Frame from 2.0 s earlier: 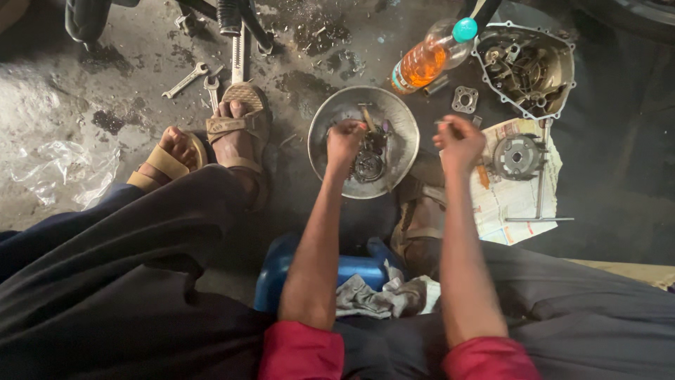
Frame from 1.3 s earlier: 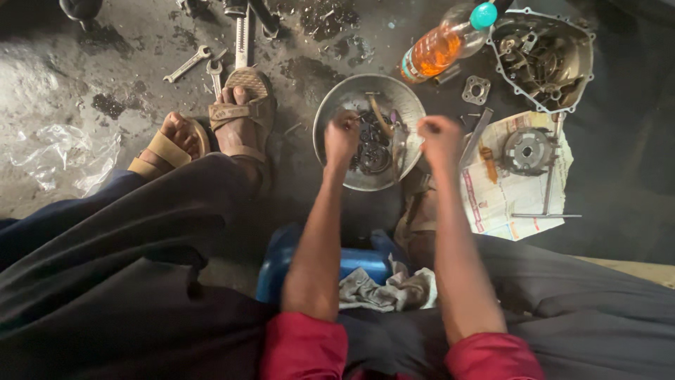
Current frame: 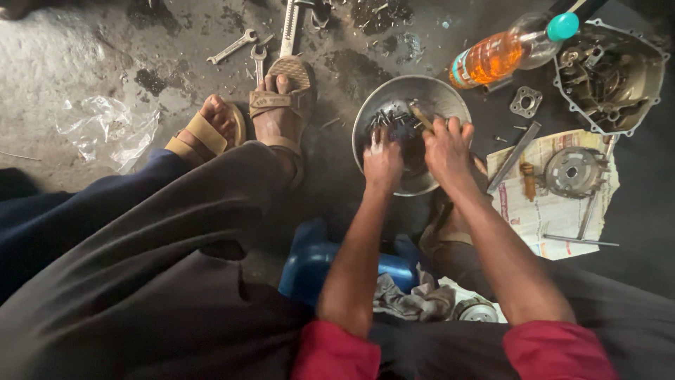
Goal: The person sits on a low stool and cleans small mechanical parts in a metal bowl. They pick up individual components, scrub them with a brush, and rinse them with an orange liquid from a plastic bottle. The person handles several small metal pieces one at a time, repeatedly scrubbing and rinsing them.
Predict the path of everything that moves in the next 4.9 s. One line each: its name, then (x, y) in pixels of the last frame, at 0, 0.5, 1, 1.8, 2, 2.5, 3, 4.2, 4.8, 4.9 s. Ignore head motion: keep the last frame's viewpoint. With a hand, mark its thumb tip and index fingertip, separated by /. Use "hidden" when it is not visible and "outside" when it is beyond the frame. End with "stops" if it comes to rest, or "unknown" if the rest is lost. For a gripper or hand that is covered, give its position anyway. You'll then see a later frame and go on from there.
pink toothbrush: (464, 146) (470, 131) (451, 129) (451, 129) (451, 129) (451, 129) (451, 129) (451, 129) (456, 133) (456, 133)
small metal bolt: hidden hidden hidden (429, 133) (421, 129) (418, 126) (479, 115) hidden hidden hidden
left hand: (400, 143)/(399, 135) (404, 146)/(404, 125) (417, 130)/(407, 107) (402, 126)/(391, 114) (414, 130)/(411, 122) (415, 127)/(416, 114) (396, 123)/(394, 108) (388, 116)/(383, 103) (405, 133)/(406, 116) (396, 135)/(395, 110)
right hand: (429, 140)/(427, 135) (431, 138)/(431, 134) (431, 150)/(435, 143) (427, 143)/(433, 135) (421, 138)/(428, 128) (419, 131)/(420, 122) (475, 114)/(486, 104) (485, 151)/(493, 131) (458, 153)/(470, 143) (457, 152)/(470, 142)

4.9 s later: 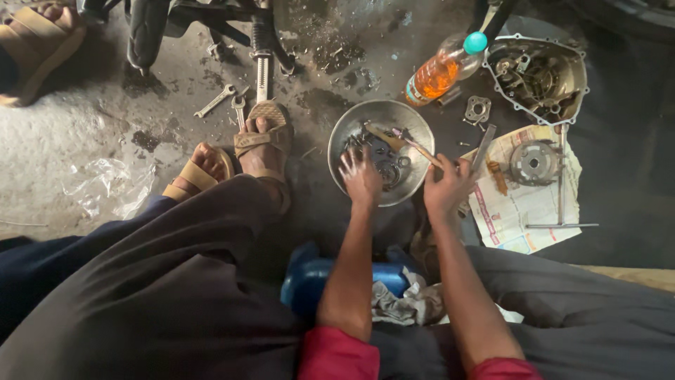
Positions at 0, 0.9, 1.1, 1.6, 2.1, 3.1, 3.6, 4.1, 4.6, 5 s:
pink toothbrush: (424, 151) (426, 162) (427, 163) (431, 163) (436, 164) (431, 164) (404, 176) stops
bunch of small metal springs: hidden hidden hidden (359, 156) (353, 136) hidden hidden hidden hidden (359, 153)
left hand: (372, 161)/(367, 140) (355, 154)/(357, 131) (354, 146)/(355, 127) (352, 141)/(351, 133) (349, 114)/(354, 104) (377, 145)/(375, 124) (375, 148)/(383, 126) (371, 151)/(373, 127) (386, 144)/(373, 128) (365, 132)/(370, 133)
right hand: (430, 169)/(440, 157) (438, 166)/(436, 162) (439, 167)/(438, 162) (446, 168)/(442, 162) (446, 167)/(441, 162) (435, 176)/(436, 171) (435, 173)/(438, 167) (438, 181)/(443, 178) (440, 189)/(446, 184) (432, 184)/(437, 180)

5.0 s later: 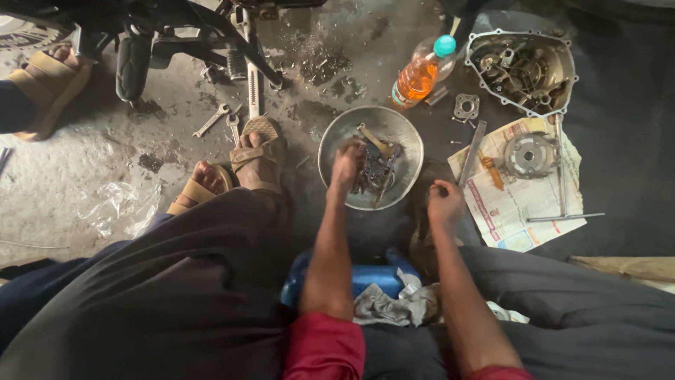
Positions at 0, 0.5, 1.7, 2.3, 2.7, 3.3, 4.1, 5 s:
pink toothbrush: (386, 179) (386, 179) hidden hidden (379, 162) stops
bunch of small metal springs: (356, 158) hidden (376, 140) (369, 172) (352, 158) (350, 173) (359, 178) (361, 176)
left hand: (360, 137)/(366, 138) (356, 171)/(352, 173) (366, 112)/(367, 116) (367, 154)/(363, 143) (338, 137)/(328, 130) (340, 157)/(336, 146) (347, 164)/(345, 155) (349, 161)/(351, 156)
right hand: (433, 183)/(437, 179) (426, 175)/(430, 171) (583, 140)/(590, 120) (541, 165)/(546, 147) (390, 148)/(396, 136) (358, 169)/(362, 169) (375, 181)/(378, 170) (381, 180)/(381, 170)

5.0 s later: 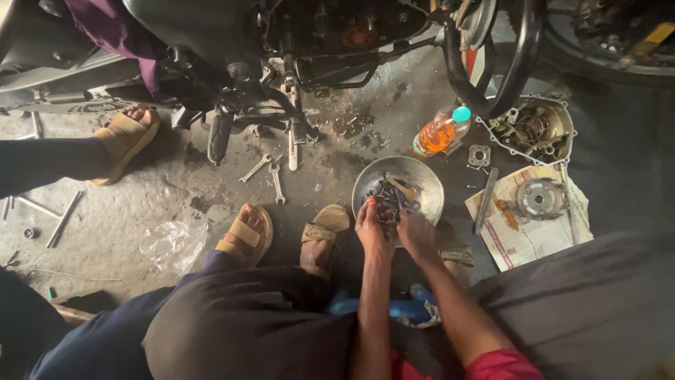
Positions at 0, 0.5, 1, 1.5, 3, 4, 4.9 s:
pink toothbrush: (401, 207) (411, 231) (409, 232) (405, 232) (407, 218) (406, 221) (403, 233)
left hand: (372, 202)/(374, 198) (383, 198)/(386, 194) (384, 197)/(387, 196) (387, 199)/(390, 193) (385, 203)/(395, 195) (385, 204)/(396, 193) (386, 207)/(378, 195)
right hand: (401, 219)/(401, 210) (420, 254)/(419, 234) (418, 255)/(416, 239) (410, 242)/(408, 234) (408, 239)/(408, 217) (408, 244)/(406, 224) (405, 253)/(405, 230)

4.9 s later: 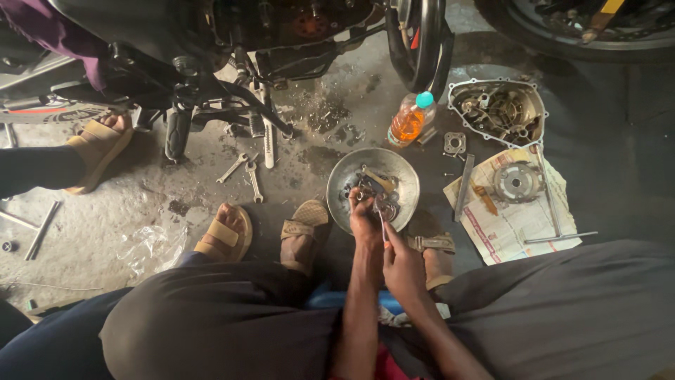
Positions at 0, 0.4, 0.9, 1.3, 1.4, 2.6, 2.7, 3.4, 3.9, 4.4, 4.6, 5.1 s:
pink toothbrush: (383, 225) (382, 207) (382, 222) (378, 211) (377, 216) (388, 218) (381, 222) (386, 222) (382, 225) (389, 211) (381, 221) (381, 212)
bunch of small metal springs: (370, 203) (378, 200) (372, 201) (369, 200) (367, 203) (379, 199) (374, 201) (379, 199) (370, 201) (384, 193) (371, 191) (373, 191)
left hand: (368, 201)/(358, 189) (369, 191)/(381, 186) (368, 198)/(368, 185) (365, 197)/(361, 186) (359, 197)/(358, 186) (364, 191)/(377, 187) (358, 190)/(370, 188) (368, 193)/(368, 186) (360, 193)/(357, 189) (381, 192)/(377, 179) (366, 191)/(362, 181) (365, 193)/(366, 185)

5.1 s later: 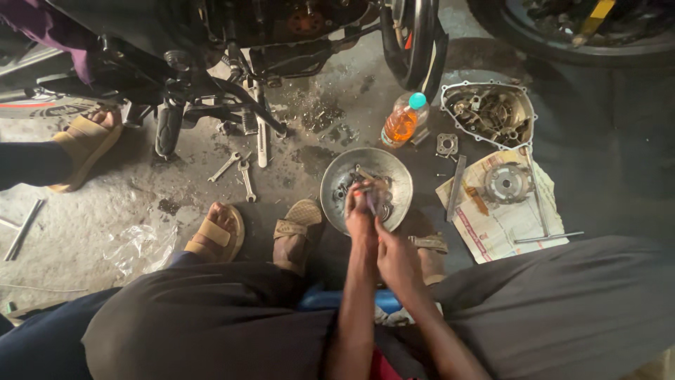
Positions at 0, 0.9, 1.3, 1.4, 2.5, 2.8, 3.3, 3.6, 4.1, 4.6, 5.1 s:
pink toothbrush: (373, 212) (386, 213) (387, 213) (389, 213) (384, 213) (388, 213) (373, 227) (379, 220) (379, 223) stops
bunch of small metal springs: (366, 191) (367, 195) (374, 195) (378, 198) (376, 201) (380, 199) (348, 200) (359, 201) (370, 197) (376, 204) (377, 204)
left hand: (358, 193)/(359, 185) (355, 188)/(356, 180) (368, 184)/(371, 177) (372, 185)/(376, 178) (371, 190)/(375, 187) (377, 190)/(377, 187) (348, 189)/(348, 188) (347, 187)/(353, 179) (362, 187)/(370, 182) (377, 196)/(385, 190) (377, 192)/(380, 187)
right hand: (381, 237)/(376, 215) (391, 235)/(391, 214) (391, 236)/(389, 213) (394, 233)/(390, 209) (388, 231)/(386, 210) (391, 232)/(392, 207) (384, 248)/(378, 228) (385, 242)/(384, 222) (389, 248)/(385, 228) (389, 244)/(386, 227) (387, 245)/(383, 232)

